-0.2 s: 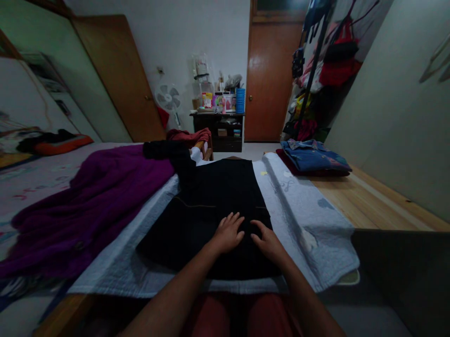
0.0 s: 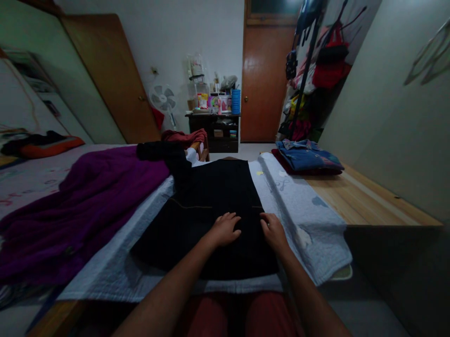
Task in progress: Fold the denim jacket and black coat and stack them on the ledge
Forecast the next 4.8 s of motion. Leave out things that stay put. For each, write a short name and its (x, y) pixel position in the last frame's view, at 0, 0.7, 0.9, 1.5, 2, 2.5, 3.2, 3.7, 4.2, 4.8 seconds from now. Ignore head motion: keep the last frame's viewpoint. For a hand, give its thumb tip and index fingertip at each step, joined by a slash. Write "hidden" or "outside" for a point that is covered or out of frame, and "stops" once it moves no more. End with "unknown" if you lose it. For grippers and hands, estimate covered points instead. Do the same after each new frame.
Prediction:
left hand: (241, 230)/(241, 219) (253, 219)/(253, 207) (254, 220)/(253, 206) unknown
right hand: (261, 221)/(257, 214) (260, 226)/(255, 219) (269, 221)/(262, 216) (269, 218)/(263, 212) (268, 218)/(263, 214) (268, 219)/(263, 215) (269, 220)/(264, 212) (270, 220)/(262, 214) (269, 219)/(263, 216) (255, 200)/(247, 194)

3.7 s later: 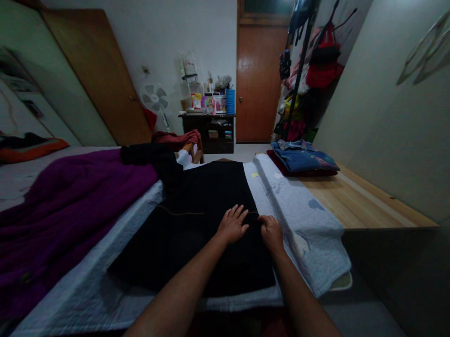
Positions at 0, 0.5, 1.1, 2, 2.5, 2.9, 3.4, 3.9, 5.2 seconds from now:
right hand: (266, 226)/(257, 220) (264, 225)/(258, 222) (249, 205)/(241, 198) (243, 209)/(238, 206) (246, 208)/(240, 205) stops

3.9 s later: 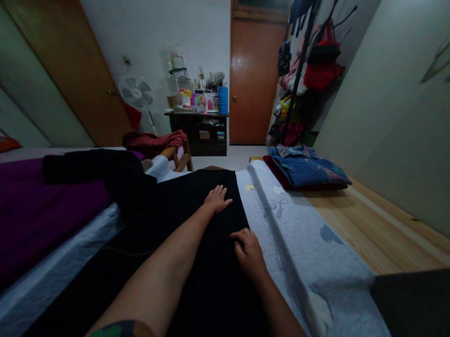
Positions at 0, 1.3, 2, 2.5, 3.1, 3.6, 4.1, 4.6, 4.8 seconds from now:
left hand: (232, 199)/(226, 190) (228, 244)/(228, 226) (235, 311)/(231, 268) (236, 324)/(230, 272) (215, 321)/(220, 308) outside/(214, 336) (205, 325)/(207, 293) (204, 327)/(208, 295) (203, 332)/(208, 298)
right hand: (238, 243)/(229, 238) (238, 243)/(232, 234) (239, 243)/(230, 231) (236, 245)/(230, 231) (233, 276)/(232, 254) (218, 311)/(213, 283) (218, 307)/(215, 278) (201, 247)/(204, 230) (201, 250)/(204, 230)

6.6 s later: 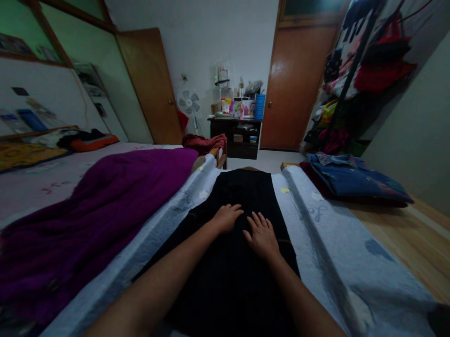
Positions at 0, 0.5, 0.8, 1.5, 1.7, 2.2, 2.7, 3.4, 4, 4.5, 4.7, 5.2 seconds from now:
black coat: (231, 239) (232, 243) (231, 242) (235, 242) (236, 240) (240, 242) (249, 244) stops
left hand: (234, 220)/(245, 212) (185, 239)/(191, 217) (178, 247)/(184, 222) (191, 261)/(208, 235) (197, 265)/(211, 238) (195, 251)/(209, 227) (229, 283)/(239, 257) (212, 229)/(209, 220) (213, 235)/(211, 217) (213, 235)/(211, 219) (213, 238)/(210, 223) (257, 328)/(264, 285)
right hand: (244, 232)/(247, 217) (250, 215)/(248, 209) (247, 202)/(247, 186) (246, 200)/(240, 185) (244, 200)/(238, 196) (266, 180)/(265, 175) unknown

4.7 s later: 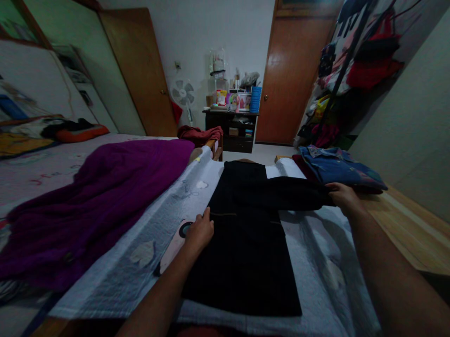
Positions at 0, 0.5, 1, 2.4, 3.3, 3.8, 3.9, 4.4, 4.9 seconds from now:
left hand: (211, 222)/(208, 209) (251, 289)/(257, 257) (248, 252)/(253, 247) (247, 247)/(251, 242) (239, 277)/(239, 266) (235, 291)/(248, 280) (233, 287)/(248, 280) (236, 281)/(245, 279) (235, 284)/(247, 283)
right hand: (328, 196)/(323, 187) (296, 208)/(292, 206) (280, 251)/(277, 244) (255, 300)/(243, 277) (285, 270)/(280, 262) (275, 259)/(271, 249) (276, 259)/(272, 249) (278, 261)/(271, 252) (265, 251)/(265, 233)

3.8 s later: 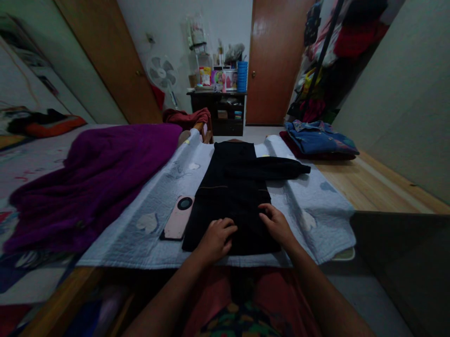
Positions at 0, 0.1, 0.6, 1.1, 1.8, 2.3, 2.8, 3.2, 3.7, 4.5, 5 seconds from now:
left hand: (229, 240)/(239, 232) (228, 238)/(239, 232) (229, 233)/(237, 231) (229, 236)/(238, 234) (219, 243)/(229, 224) (213, 227)/(221, 222) (217, 227)/(226, 221) (224, 232)/(232, 224) (208, 216)/(206, 201) (221, 192)/(220, 182) (219, 177)/(219, 171)
right hand: (261, 214)/(258, 208) (261, 214)/(258, 208) (263, 216)/(258, 211) (253, 211)/(253, 199) (238, 224)/(234, 211) (238, 224)/(234, 212) (235, 214)/(228, 205) (229, 210)/(225, 208) (229, 205)/(225, 204) (228, 185)/(227, 189) (244, 175)/(240, 173)

